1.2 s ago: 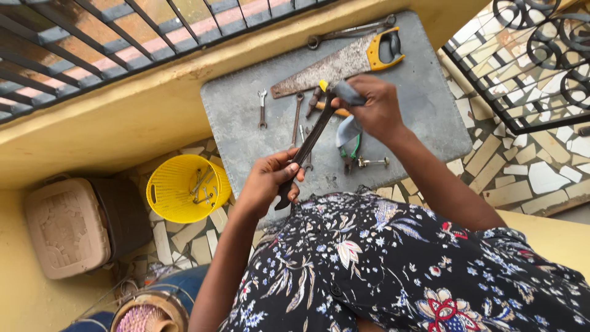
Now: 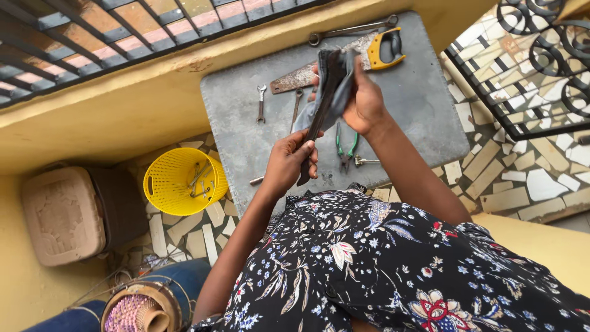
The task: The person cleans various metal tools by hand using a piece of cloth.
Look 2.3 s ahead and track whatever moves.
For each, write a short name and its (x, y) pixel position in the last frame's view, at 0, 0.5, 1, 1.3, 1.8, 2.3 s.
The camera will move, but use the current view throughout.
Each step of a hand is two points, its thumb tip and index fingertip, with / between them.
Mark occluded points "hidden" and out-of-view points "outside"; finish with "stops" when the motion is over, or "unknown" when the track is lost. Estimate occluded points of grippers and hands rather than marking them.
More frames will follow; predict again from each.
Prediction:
large dark open-ended wrench: (318, 118) (287, 125) (321, 123) (320, 126) (329, 107) (318, 104)
grey-blue cloth: (334, 94) (341, 126) (346, 123) (332, 131) (339, 108) (321, 128)
left hand: (311, 143)/(321, 136) (267, 143)/(280, 138) (313, 145)/(324, 139) (317, 148)/(324, 143) (310, 144)/(321, 154) (324, 132)/(324, 149)
right hand: (363, 57)/(325, 61) (333, 105)/(334, 112) (357, 94)/(342, 102) (337, 103)/(325, 109) (340, 84)/(328, 88) (323, 113)/(320, 124)

